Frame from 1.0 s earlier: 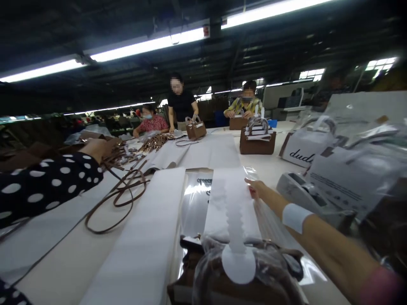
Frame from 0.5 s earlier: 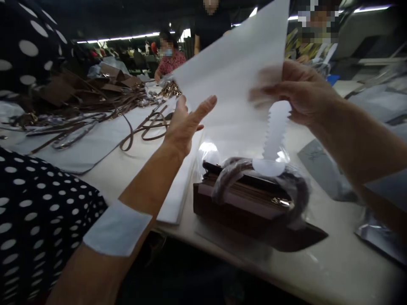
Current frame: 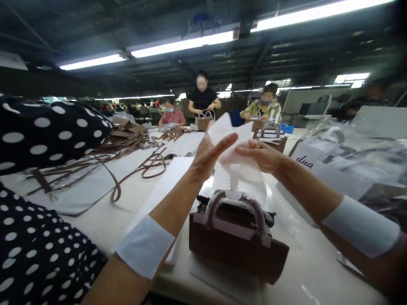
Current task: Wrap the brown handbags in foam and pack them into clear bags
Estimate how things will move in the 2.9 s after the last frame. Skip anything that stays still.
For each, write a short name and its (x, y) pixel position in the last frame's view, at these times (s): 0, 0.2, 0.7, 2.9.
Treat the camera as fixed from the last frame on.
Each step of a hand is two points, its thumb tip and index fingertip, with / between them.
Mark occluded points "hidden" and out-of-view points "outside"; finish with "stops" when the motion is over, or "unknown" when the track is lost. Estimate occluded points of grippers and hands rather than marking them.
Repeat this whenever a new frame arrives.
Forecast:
brown handbag: (237, 240) (237, 240) (246, 243) (238, 237)
white foam sheet: (234, 157) (231, 152) (235, 182) (228, 184)
right hand: (238, 150)/(230, 156) (233, 150)/(230, 136) (247, 182)/(238, 187) (246, 188)/(247, 189)

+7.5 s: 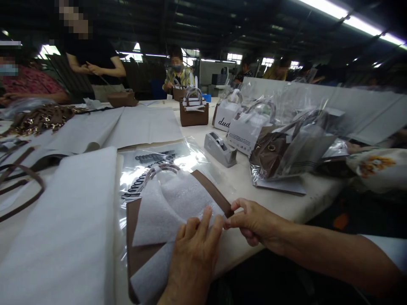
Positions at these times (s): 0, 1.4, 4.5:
brown handbag: (175, 225) (182, 218) (182, 213)
white foam sheet: (172, 212) (174, 198) (183, 214)
left hand: (210, 238)/(219, 219) (136, 205)/(142, 193) (158, 269)/(169, 264)
right hand: (228, 224)/(232, 211) (181, 196)/(171, 191) (236, 158)/(236, 161)

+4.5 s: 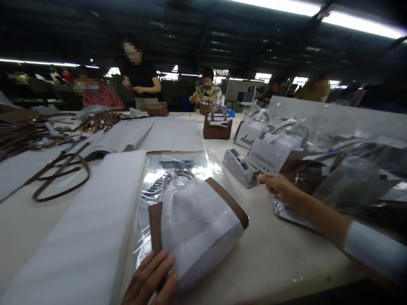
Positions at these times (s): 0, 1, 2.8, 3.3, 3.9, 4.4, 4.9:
brown handbag: (197, 227) (197, 225) (282, 210) (277, 208) (271, 207) stops
white foam sheet: (198, 229) (195, 223) (287, 214) (282, 213) (275, 212) stops
clear plastic bag with black print: (172, 174) (172, 174) (172, 174) (182, 198) (189, 197) (188, 208) (188, 198)
left hand: (167, 279)/(177, 278) (169, 292)/(179, 287) (193, 290)/(201, 278) (185, 238)/(189, 240) (179, 231)/(180, 236) (164, 228)/(164, 212) (178, 201)/(177, 188)
right hand: (258, 180)/(258, 183) (188, 276)/(194, 260) (279, 165)/(274, 158) unknown

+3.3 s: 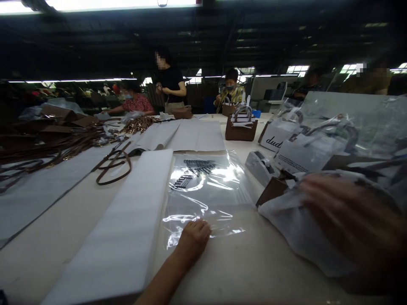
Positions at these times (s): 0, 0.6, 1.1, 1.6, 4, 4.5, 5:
white foam sheet: (313, 220) (305, 218) stops
clear plastic bag with black print: (203, 195) (210, 194) (209, 205) (208, 196) (218, 205) (211, 216) (199, 213)
left hand: (207, 230)/(210, 232) (202, 222)/(203, 227) (189, 218)/(189, 204) (201, 196)/(200, 184) (251, 254)/(250, 264) unknown

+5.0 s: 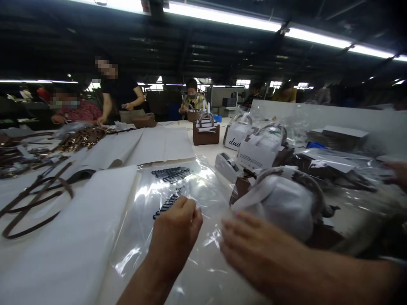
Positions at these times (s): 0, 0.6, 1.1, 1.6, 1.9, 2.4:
brown handbag: (283, 210) (288, 274) outside outside outside (276, 279)
white foam sheet: (280, 205) (288, 276) outside outside outside (273, 257)
clear plastic bag with black print: (175, 233) (174, 248) (180, 237) (191, 243) (195, 250) (215, 235)
left hand: (196, 211)/(193, 221) (210, 225)/(207, 232) (224, 247)/(220, 260) (233, 257)/(227, 274) (241, 297)/outside (251, 290)/outside

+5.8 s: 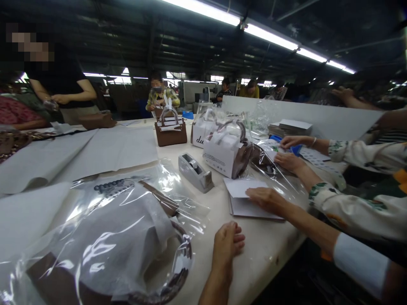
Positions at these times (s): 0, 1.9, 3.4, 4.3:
brown handbag: (105, 250) (106, 254) (116, 249) (112, 241)
white foam sheet: (111, 246) (112, 242) (123, 242) (134, 222)
clear plastic bag with black print: (108, 246) (103, 250) (110, 256) (104, 249)
white cardboard sheet: hidden outside (108, 250) (109, 240)
left hand: (234, 223)/(238, 227) outside (172, 302)/(174, 279) (153, 277)/(146, 268)

